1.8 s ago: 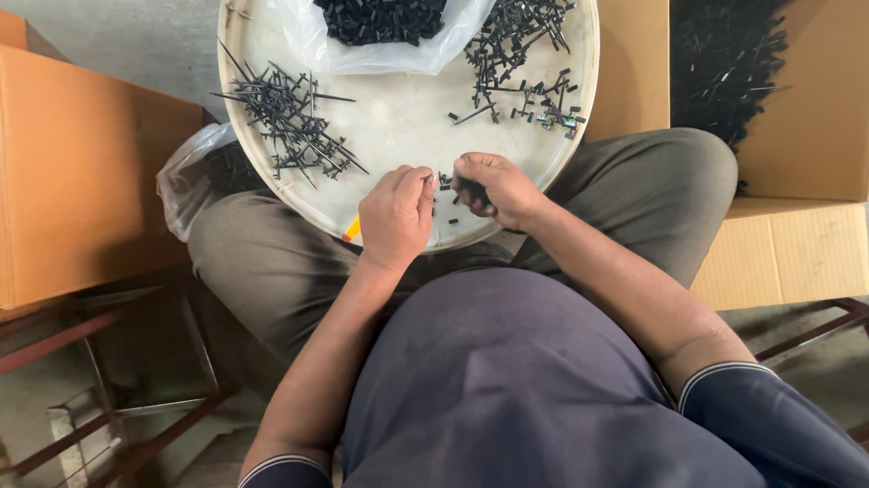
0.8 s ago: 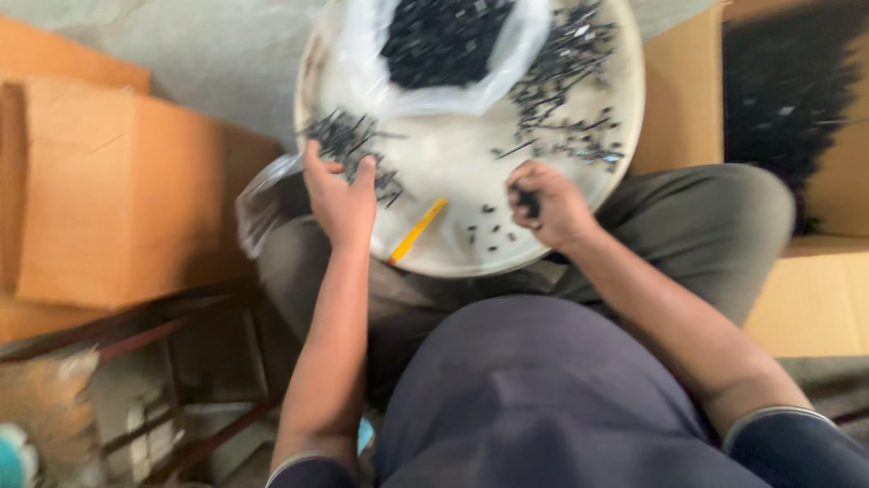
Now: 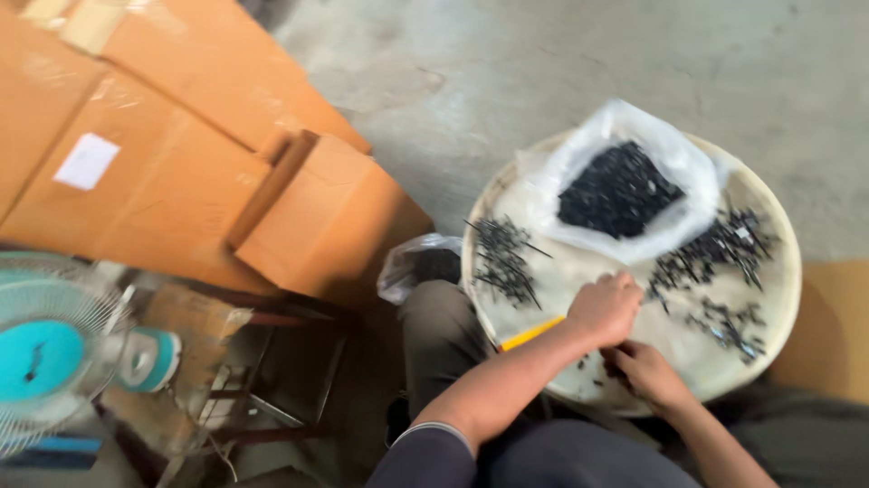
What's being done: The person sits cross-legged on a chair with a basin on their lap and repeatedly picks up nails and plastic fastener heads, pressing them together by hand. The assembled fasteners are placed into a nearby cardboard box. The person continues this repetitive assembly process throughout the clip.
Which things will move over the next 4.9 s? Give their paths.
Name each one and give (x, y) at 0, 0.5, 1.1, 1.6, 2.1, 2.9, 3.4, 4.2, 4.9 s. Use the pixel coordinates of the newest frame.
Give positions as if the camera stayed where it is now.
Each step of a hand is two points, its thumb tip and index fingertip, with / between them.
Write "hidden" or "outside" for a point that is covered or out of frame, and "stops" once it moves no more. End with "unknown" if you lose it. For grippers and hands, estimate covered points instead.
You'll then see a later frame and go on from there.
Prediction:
black plastic sprue with caps: (632, 302) (610, 341) (621, 343) (613, 360) (622, 363) (613, 361) (608, 360) (611, 319) (617, 319)
handful of small black caps: (618, 366) (648, 350) (641, 371) (642, 355) (640, 369) (638, 376) (626, 371) (644, 346) (640, 349)
left hand: (635, 311)/(636, 307) (595, 344)/(596, 343) (621, 343)/(619, 335) (610, 342)/(607, 346) (619, 355)/(610, 355) (619, 358)/(610, 356) (599, 332)/(592, 342) (600, 307)/(599, 315) (602, 313)/(601, 312)
right hand: (609, 352)/(602, 359) (630, 342)/(629, 343) (631, 348)/(632, 354) (627, 350)/(628, 353) (631, 347)/(633, 358) (630, 353)/(622, 362) (615, 355)/(614, 367) (644, 327)/(634, 330) (625, 323)/(623, 326)

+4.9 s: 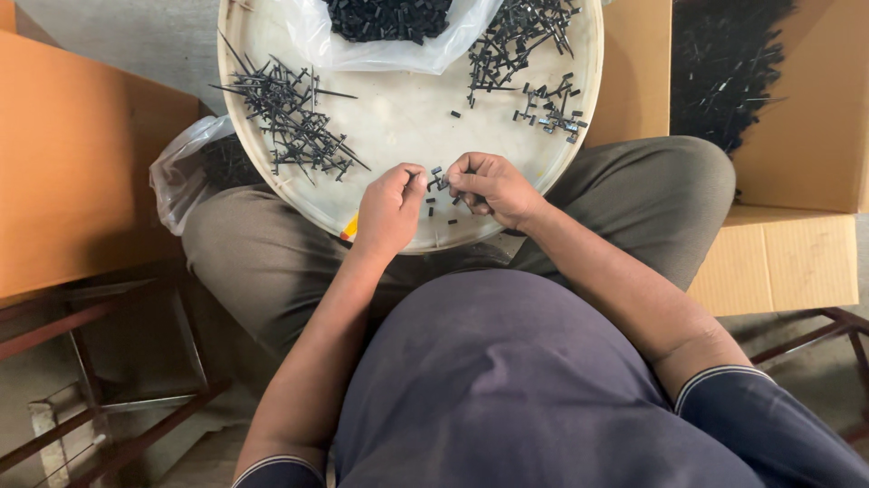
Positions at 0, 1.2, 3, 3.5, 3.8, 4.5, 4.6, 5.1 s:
black plastic sprue with caps: (439, 180) (430, 200) hidden hidden hidden hidden hidden hidden
black plastic sprue with caps: hidden hidden hidden hidden hidden (500, 169) (482, 183) (468, 197)
left hand: (425, 176)/(425, 175) (423, 174)/(414, 193) (351, 161)/(345, 142) (378, 177)/(374, 151) (414, 193)/(406, 172) (450, 201)/(445, 182) (452, 200)/(445, 180) (465, 179)/(473, 170)
right hand: (453, 175)/(452, 178) (435, 202)/(448, 200) (560, 68)/(561, 55) (537, 101)/(553, 78) (520, 138)/(535, 112) (504, 160)/(500, 135) (492, 172)/(484, 142) (474, 194)/(464, 158)

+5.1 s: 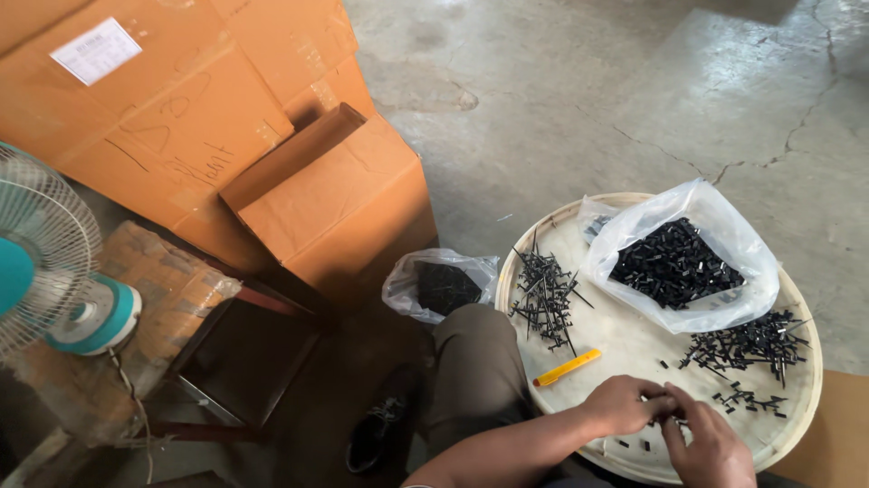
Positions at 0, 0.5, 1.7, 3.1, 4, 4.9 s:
black plastic sprue with caps: (668, 413) (678, 368) (654, 348) (663, 347) (663, 341) (630, 352)
handful of small black caps: hidden hidden hidden (683, 365) (684, 365) (666, 370)
left hand: (674, 403)/(674, 401) (663, 361)/(662, 366) (666, 340)/(657, 338) (673, 340)/(668, 333) (662, 338)/(649, 337) (642, 331)/(620, 342)
right hand: (664, 421)/(673, 386) (698, 386)/(701, 381) (648, 359)/(654, 365) (655, 359)/(666, 345) (653, 361)/(664, 344) (642, 359)/(648, 361)

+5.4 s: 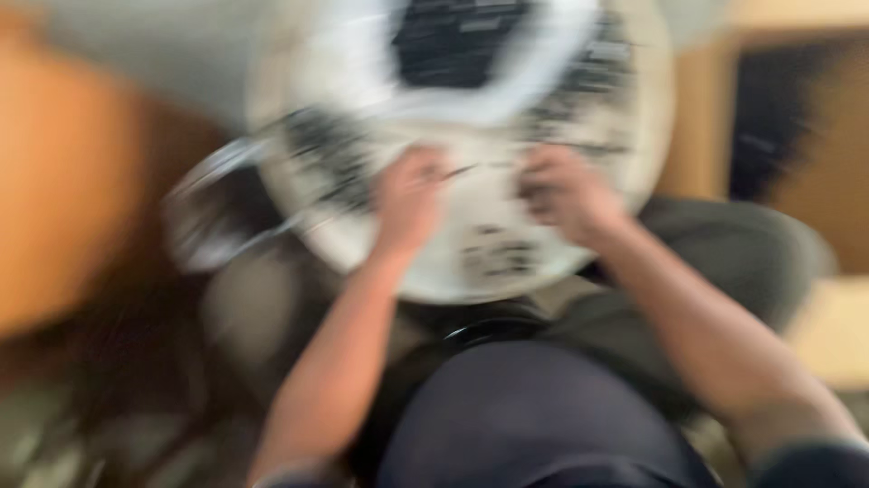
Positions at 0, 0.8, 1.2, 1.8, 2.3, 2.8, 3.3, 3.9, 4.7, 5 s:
black plastic sprue with caps: hidden hidden hidden hidden (484, 117) (488, 141) (490, 133) (494, 135) (489, 147) (503, 152)
handful of small black caps: (535, 192) hidden hidden hidden (546, 139) (525, 143) (523, 142) (521, 141) (521, 136) (532, 127)
left hand: (446, 151)/(449, 142) (339, 143)/(312, 117) (509, 114)/(496, 106) (504, 101)/(494, 116) (471, 115)/(471, 120) (480, 126)/(476, 120) (490, 130)/(481, 126) (491, 124)/(477, 133) (488, 115)/(462, 141) (509, 136)/(487, 145)
right hand: (528, 176)/(526, 165) (530, 159)/(534, 155) (515, 112)/(513, 88) (502, 103)/(499, 91) (542, 94)/(516, 108) (493, 151)/(495, 137) (512, 115)/(518, 145) (494, 142)/(502, 150) (502, 141)/(501, 137) (511, 115)/(510, 136)

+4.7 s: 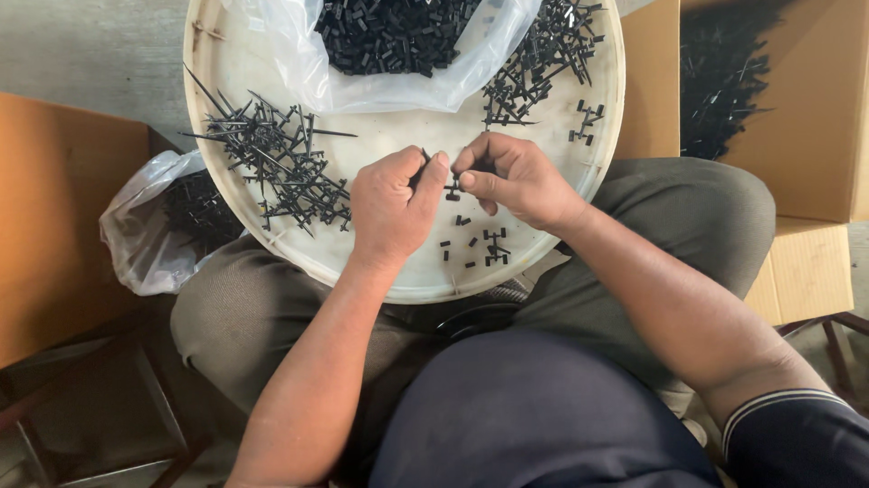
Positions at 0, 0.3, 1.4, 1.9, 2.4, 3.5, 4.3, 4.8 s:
black plastic sprue with caps: (452, 183) (469, 191) hidden hidden hidden hidden hidden hidden
black plastic sprue with caps: (585, 122) (585, 122) (585, 122) (585, 122) (520, 146) (457, 175) (457, 160) (434, 185)
handful of small black caps: (486, 168) (496, 157) (531, 119) hidden hidden hidden hidden hidden
left hand: (445, 155)/(421, 185) (472, 179)/(449, 191) (278, 134)/(256, 130) (392, 149)/(373, 139) (431, 158)/(415, 139) (447, 163)/(449, 171) (455, 164)/(448, 164) (427, 151)/(413, 185)
right hand: (466, 177)/(464, 170) (472, 143)/(474, 165) (545, 101)/(535, 103) (601, 59)/(601, 76) (538, 124)/(573, 123) (474, 166)/(475, 154) (467, 162)/(472, 172) (481, 162)/(495, 163)

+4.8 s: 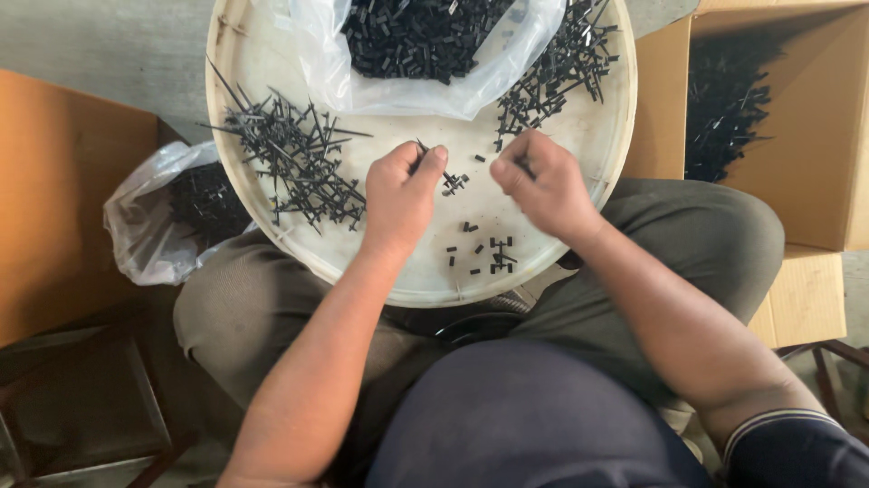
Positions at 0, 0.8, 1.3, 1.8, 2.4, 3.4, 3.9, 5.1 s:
black plastic sprue with caps: (452, 182) (475, 175) (441, 211) (319, 131) hidden hidden hidden hidden
black plastic sprue with caps: hidden hidden hidden hidden (495, 129) (474, 165) (480, 165) (487, 180)
black plastic sprue with caps: hidden hidden hidden hidden (519, 111) (475, 133) stops
handful of small black caps: (523, 168) (511, 184) (513, 186) (515, 188) (591, 123) (538, 160) (514, 178) hidden
left hand: (442, 149)/(426, 182) (474, 159)/(453, 175) (449, 180)/(426, 203) (334, 142)/(316, 136) (507, 144)/(480, 151) (466, 177)/(465, 159) (472, 158)/(464, 161) (488, 161)/(478, 175)
right hand: (495, 163)/(508, 165) (505, 154)/(506, 168) (462, 224)/(472, 218) (530, 166)/(513, 171) (609, 78)/(591, 99) (489, 148)/(500, 159) (514, 147)/(508, 155) (488, 166)/(500, 177)

